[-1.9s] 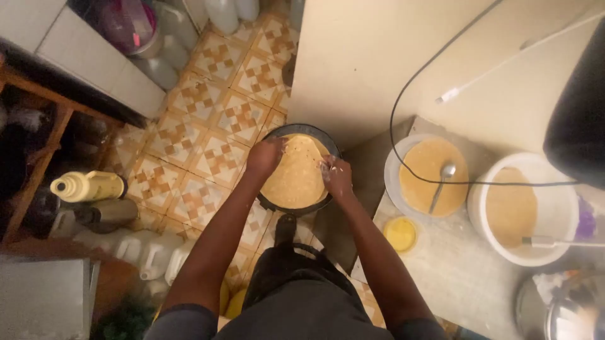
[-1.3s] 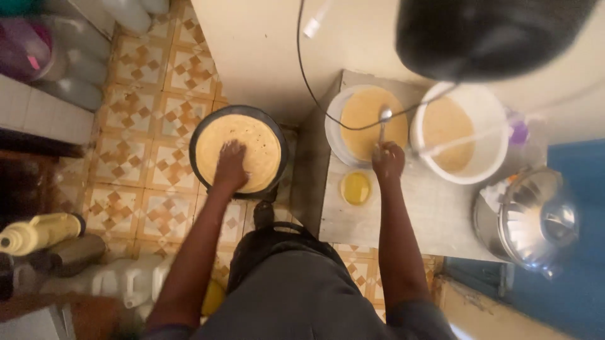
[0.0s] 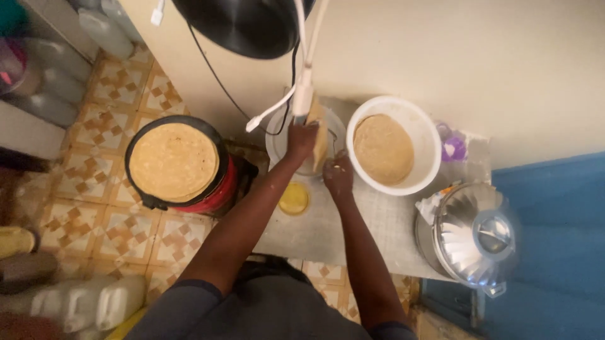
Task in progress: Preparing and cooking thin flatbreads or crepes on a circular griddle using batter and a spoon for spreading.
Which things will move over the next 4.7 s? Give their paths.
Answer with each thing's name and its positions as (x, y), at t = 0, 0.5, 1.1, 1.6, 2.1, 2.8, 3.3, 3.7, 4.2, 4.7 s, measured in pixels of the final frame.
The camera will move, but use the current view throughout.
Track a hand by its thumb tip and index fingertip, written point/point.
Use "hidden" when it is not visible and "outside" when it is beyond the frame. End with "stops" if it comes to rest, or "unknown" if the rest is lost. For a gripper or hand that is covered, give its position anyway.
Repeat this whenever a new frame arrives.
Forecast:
metal spoon: (334, 147) (321, 149) (321, 149) (321, 149) (329, 153) (335, 152) (333, 154) (311, 191) (293, 207) (276, 192)
raw round flatbread: (318, 134) (335, 172) (178, 172) (175, 157) (179, 157) (176, 160) stops
left hand: (304, 121)/(309, 122) (309, 173)/(307, 167) (142, 182)/(139, 180) (138, 151)/(137, 144) (193, 177)/(173, 149) (178, 181)/(174, 156) (187, 179)/(172, 154) (173, 186)/(175, 155) (116, 195)/(112, 183) (75, 253)/(84, 251)
right hand: (333, 161)/(339, 159) (329, 176)/(322, 164) (199, 167)/(209, 156) (197, 143)/(202, 138) (329, 171)/(336, 166) (340, 181)/(348, 171) (341, 180)/(350, 167) (324, 206)/(321, 208) (311, 225)/(306, 219) (297, 208)/(292, 203)

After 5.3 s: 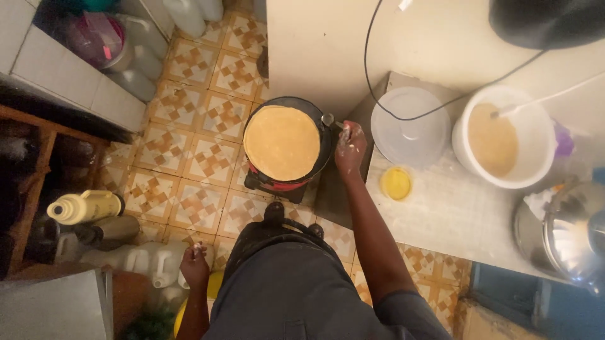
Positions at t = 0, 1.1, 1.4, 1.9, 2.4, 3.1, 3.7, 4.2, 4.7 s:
metal spoon: (335, 124) hidden hidden (348, 182) (416, 201) (404, 194) (335, 132) (324, 171) hidden
raw round flatbread: (282, 143) (274, 131) (286, 130) (290, 134) (289, 138) (282, 141) (282, 141) (282, 141) (280, 126)
left hand: (195, 248)/(201, 246) (290, 131)/(294, 122) (311, 133)/(315, 126) (309, 150)/(297, 125) (303, 151)/(288, 127) (233, 177)/(231, 163) (190, 224)/(193, 219) (242, 176)/(248, 169) (296, 141)/(299, 133)
right hand: (349, 128)/(345, 125) (309, 119)/(306, 123) (324, 126)/(321, 131) (372, 188)/(362, 183) (436, 219)/(430, 211) (430, 214)/(424, 206) (353, 133)/(347, 130) (341, 167)/(344, 157) (315, 128)/(308, 140)

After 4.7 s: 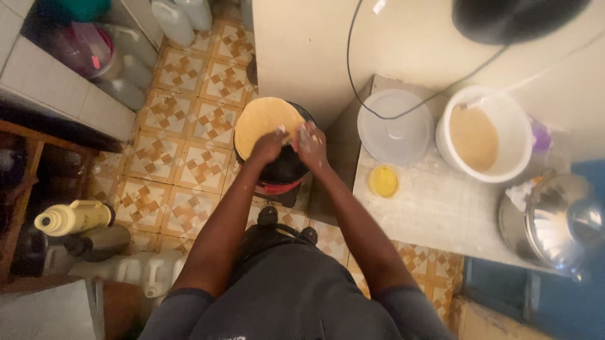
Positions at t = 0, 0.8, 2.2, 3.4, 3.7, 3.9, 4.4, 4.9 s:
raw round flatbread: (267, 127) (266, 127) (274, 135) (265, 125) (268, 125) (278, 141) (272, 141) (267, 135)
left hand: (283, 140)/(285, 133) (284, 118)/(290, 122) (281, 157)/(279, 132) (282, 120)/(283, 131) (285, 127)/(287, 131) (287, 140)/(272, 128) (290, 158)/(278, 130) (272, 153)/(281, 137)
right hand: (300, 127)/(294, 138) (291, 114)/(294, 114) (330, 165)/(324, 170) (301, 123)/(301, 121) (304, 121)/(307, 120) (319, 149)/(319, 149) (407, 202)/(395, 200) (410, 212)/(404, 205)

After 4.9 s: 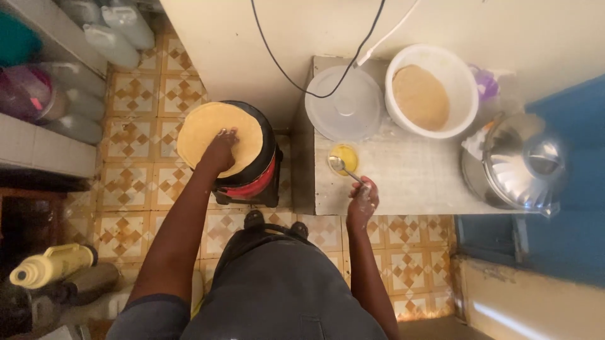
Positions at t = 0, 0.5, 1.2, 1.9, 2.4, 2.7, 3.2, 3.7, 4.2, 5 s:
metal spoon: (346, 171) (311, 156) (260, 160) (299, 163) (331, 167) (352, 169) (347, 161) stops
raw round flatbread: (219, 139) (216, 142) (212, 143) (202, 127) (232, 139) (231, 140) (223, 141) (223, 146) (232, 145) (229, 146)
left hand: (229, 156)/(236, 138) (198, 184)/(199, 175) (214, 171)/(218, 156) (198, 110)/(222, 111) (245, 138)/(241, 134) (249, 154)/(231, 130) (206, 203)/(197, 195) (231, 314)/(235, 310) (228, 321)/(231, 317) (232, 325)/(238, 325)
right hand: (369, 185)/(362, 178) (339, 165)/(331, 161) (271, 148)/(266, 153) (229, 100)/(231, 98) (278, 130)/(276, 137) (376, 175)/(368, 176) (356, 187)/(374, 179) (213, 165)/(193, 150) (206, 149)/(210, 124) (204, 149)/(218, 125)

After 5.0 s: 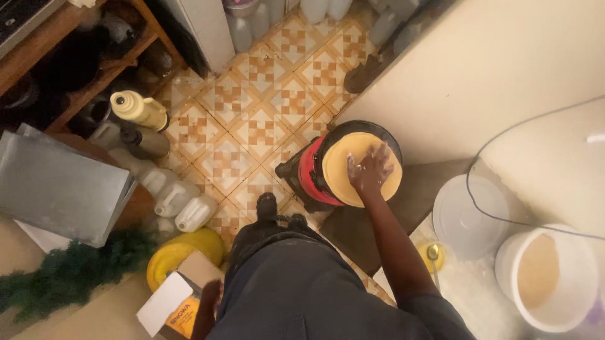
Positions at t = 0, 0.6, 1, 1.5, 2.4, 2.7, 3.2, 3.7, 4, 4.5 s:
left hand: (220, 279)/(223, 283) (226, 284)/(225, 280) (237, 300)/(237, 299) (228, 287)/(229, 286) (226, 281)/(228, 282) (222, 282)/(226, 284) (220, 273)/(225, 277) (220, 279)/(221, 274) (230, 284)/(228, 278) (223, 277)/(229, 283)
right hand: (348, 157)/(371, 148) (345, 156)/(363, 141) (342, 150)/(367, 138) (333, 160)/(355, 141) (338, 177)/(361, 149) (336, 170)/(351, 148) (336, 165)/(348, 147) (351, 157)/(366, 143) (341, 163)/(351, 142) (348, 150)/(368, 137)

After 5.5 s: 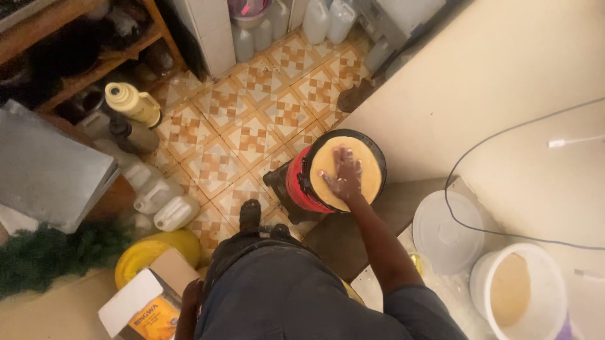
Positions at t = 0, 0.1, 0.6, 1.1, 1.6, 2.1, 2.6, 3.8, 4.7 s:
raw round flatbread: (345, 174) (343, 173) (341, 172) (351, 168) (341, 176) (353, 169) (346, 171) (357, 170) (348, 170)
left hand: (212, 281)/(209, 280) (212, 280)/(210, 280) (201, 285)/(204, 289) (203, 284)/(207, 292) (205, 277)/(208, 280) (204, 276)/(208, 284) (204, 279)/(207, 280) (206, 284)/(208, 283) (205, 283)/(208, 287)
right hand: (323, 170)/(337, 148) (323, 172)/(332, 149) (320, 159)/(333, 143) (330, 161)/(338, 143) (327, 164)/(343, 142) (343, 153)/(362, 145) (330, 153)/(350, 140) stops

